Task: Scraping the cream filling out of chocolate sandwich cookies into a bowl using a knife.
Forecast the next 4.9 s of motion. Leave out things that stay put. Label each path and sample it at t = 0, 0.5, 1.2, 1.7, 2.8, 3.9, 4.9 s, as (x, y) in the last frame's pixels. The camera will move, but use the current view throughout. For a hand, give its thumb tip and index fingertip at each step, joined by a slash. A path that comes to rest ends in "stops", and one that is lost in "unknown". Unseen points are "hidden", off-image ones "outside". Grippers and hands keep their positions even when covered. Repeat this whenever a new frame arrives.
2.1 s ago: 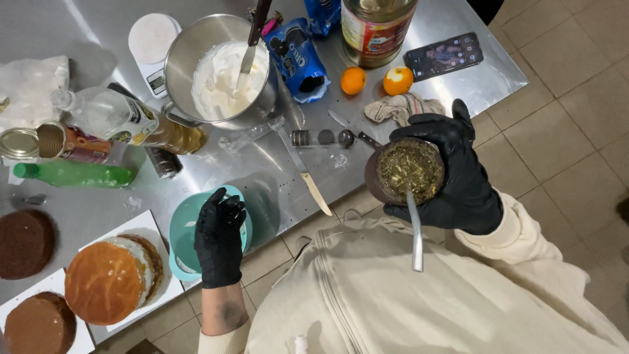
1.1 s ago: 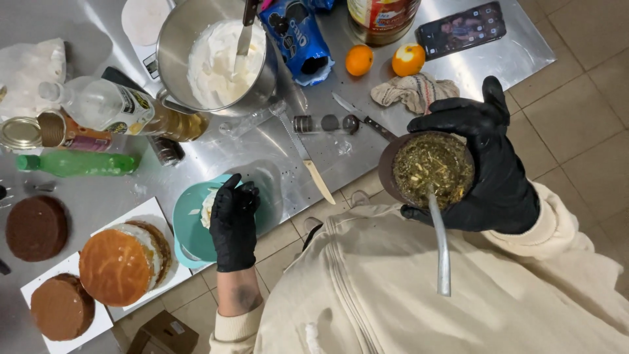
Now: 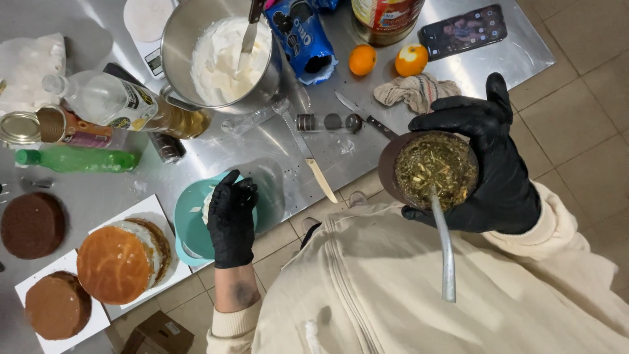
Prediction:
mate gourd with metal straw: (429, 172) (420, 188) (401, 209) (398, 219) (406, 209) (535, 68) (519, 73)
left hand: (223, 189)/(234, 174) (224, 191)/(236, 176) (228, 195)/(239, 181) (229, 194)/(241, 181) (233, 192)/(244, 178) (264, 180)/(273, 167) (347, 151)/(336, 127)
right hand: (401, 210)/(429, 128) (397, 228)/(418, 141) (410, 256)/(401, 161) (404, 262)/(398, 171) (410, 263)/(400, 161) (512, 85)/(556, 58) (352, 129)/(367, 131)

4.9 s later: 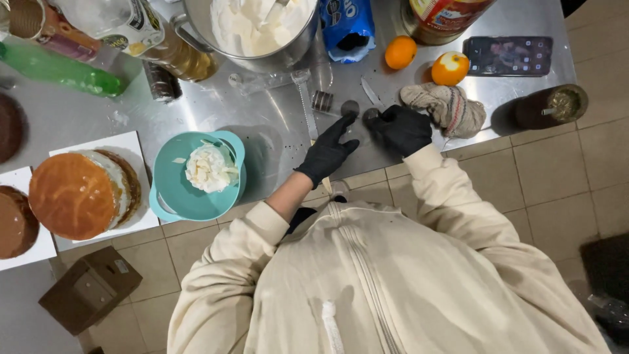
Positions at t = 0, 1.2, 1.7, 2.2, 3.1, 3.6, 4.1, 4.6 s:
small black-handled knife: (372, 95) (372, 95) (372, 95) (372, 95) (383, 114) (397, 117) (235, 184) (239, 197)
chocolate sandwich cookie: (371, 117) (350, 145) (347, 147) (350, 146) (327, 151) (229, 174) (150, 213) (146, 214)
left hand: (360, 142)/(353, 114) (361, 151)/(359, 130) (358, 152)/(359, 133) (360, 151)/(363, 134) (326, 139)/(346, 123) (231, 146)/(261, 130) (180, 181)/(189, 160) (181, 181)/(190, 159)
right hand: (370, 120)/(383, 125) (359, 163)/(359, 129) (357, 159)/(355, 132) (359, 161)/(359, 133) (389, 133)/(392, 110) (402, 137)/(401, 125) (270, 194)/(247, 176) (259, 200)/(241, 185)

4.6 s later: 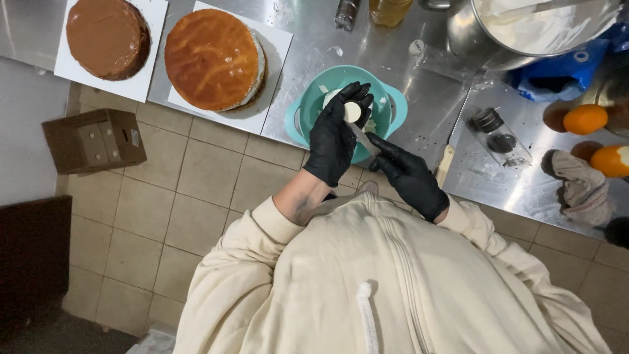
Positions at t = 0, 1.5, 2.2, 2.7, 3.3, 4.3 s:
small black-handled knife: (372, 148) (456, 147) (553, 208) (550, 213) (539, 204) (545, 164)
chocolate sandwich cookie: (351, 112) (389, 110) (537, 129) hidden hidden (561, 89)
left hand: (337, 100)/(356, 86) (384, 113)/(392, 89) (518, 130)/(530, 122) (505, 88)/(511, 88) (517, 89)/(525, 78) (472, 130)/(500, 120)
right hand: (380, 162)/(374, 138) (451, 171)/(456, 165) (533, 216)/(533, 210) (531, 224)/(531, 218) (523, 218)/(524, 211) (518, 173)/(519, 163)

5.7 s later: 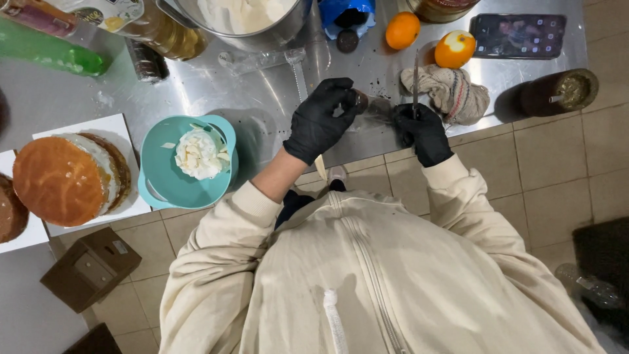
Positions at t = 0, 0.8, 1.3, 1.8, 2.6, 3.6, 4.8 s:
small black-handled knife: (415, 98) (414, 100) (400, 84) (382, 70) (382, 72) (397, 88) (378, 85)
clear plastic cookie sleeve: (368, 104) (364, 108) (375, 105) (367, 96) (358, 84) (326, 83) (325, 83)
left hand: (356, 107)/(353, 95) (357, 107)/(354, 85) (366, 107)/(364, 83) (368, 119)/(360, 77) (358, 89)/(349, 61) (306, 73)/(303, 64) (321, 79)/(316, 61)
right hand: (400, 119)/(398, 111) (399, 122)/(398, 111) (377, 118)/(389, 89) (366, 105)/(372, 80) (372, 108)/(375, 76) (391, 113)/(400, 99) (369, 103)/(378, 98)

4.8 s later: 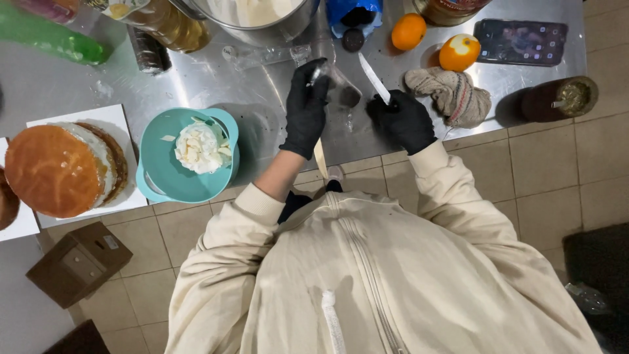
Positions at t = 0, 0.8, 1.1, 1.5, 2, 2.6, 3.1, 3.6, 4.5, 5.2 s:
small black-handled knife: (380, 88) (378, 77) (378, 78) (382, 82) (354, 84) (404, 77) (412, 103) (402, 113) (406, 113) (413, 112)
clear plastic cookie sleeve: (332, 83) (324, 86) (310, 81) (299, 83) (255, 81) (255, 81) (255, 81) (255, 81) (255, 81) (245, 130)
empty clear plastic wrapper: (266, 56) (266, 56) (266, 56) (266, 56) (266, 56) (286, 50) (276, 55) (276, 55) (276, 55) (250, 112)
chocolate sandwich cookie: hidden hidden hidden hidden hidden (340, 106) (340, 106) (332, 91) (328, 103) (328, 103)
chocolate sandwich cookie: (349, 96) (358, 102) (360, 104) (364, 104) (347, 108) (372, 100) stops
chocolate sandwich cookie: (374, 108) hidden hidden hidden hidden (392, 102) (392, 107) stops
left hand: (325, 79)/(320, 61) (344, 96)/(334, 79) (328, 86)/(331, 80) (287, 76)/(287, 70) (292, 113)/(283, 97) (270, 71)/(265, 39) (319, 102)/(311, 96) (331, 99)/(335, 77) (297, 142)/(293, 125) (265, 77)/(268, 71)
right hand: (370, 106)/(380, 101) (371, 108)/(366, 89) (371, 107)/(369, 88) (375, 108)/(373, 92) (352, 111)/(360, 96) (396, 105)/(402, 90) (408, 125)/(414, 112) (402, 136)/(407, 126) (404, 130)/(408, 119) (410, 132)/(414, 120)

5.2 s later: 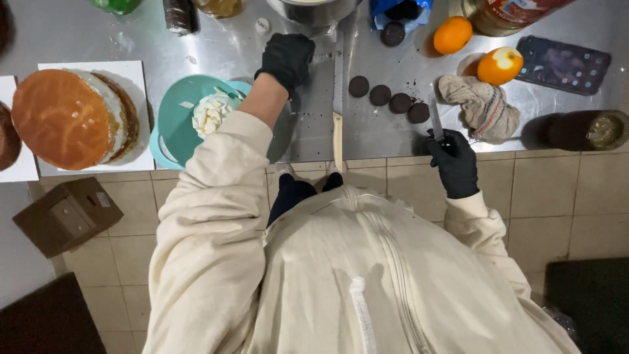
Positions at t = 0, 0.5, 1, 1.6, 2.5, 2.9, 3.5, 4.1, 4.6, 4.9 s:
small black-handled knife: (436, 126) (379, 118) (341, 182) (307, 240) (298, 307) (351, 274) (536, 162) (550, 128) (538, 137) (552, 129)
serrated knife with cream handle: (337, 111) (337, 111) (337, 111) (337, 111) (337, 111) (337, 111) (337, 111) (380, 82) (363, 48) (363, 48)
clear plastic cookie sleeve: (281, 104) (267, 143) outside hidden hidden hidden hidden hidden hidden hidden
empty clear plastic wrapper: (285, 90) (245, 152) outside hidden hidden hidden hidden hidden hidden hidden
chocolate sandwich cookie: (359, 87) (359, 87) (359, 87) (359, 87) (359, 87) (359, 87) (359, 87) (359, 87) (473, 60) (476, 55)
left hand: (298, 62)/(303, 57) (235, 180)/(210, 154) outside outside outside outside (399, 165)/(421, 150) (384, 97)/(387, 95) (438, 83)/(447, 57) (443, 84)/(451, 67)
right hand: (430, 145)/(435, 134) (383, 148)/(386, 132) (329, 217)/(320, 208) (332, 253)/(332, 243) (316, 319)/(308, 309) (371, 289)/(360, 270) (540, 187)/(536, 175) (546, 154)/(543, 143) (531, 162)/(531, 151) (554, 150)/(547, 139)

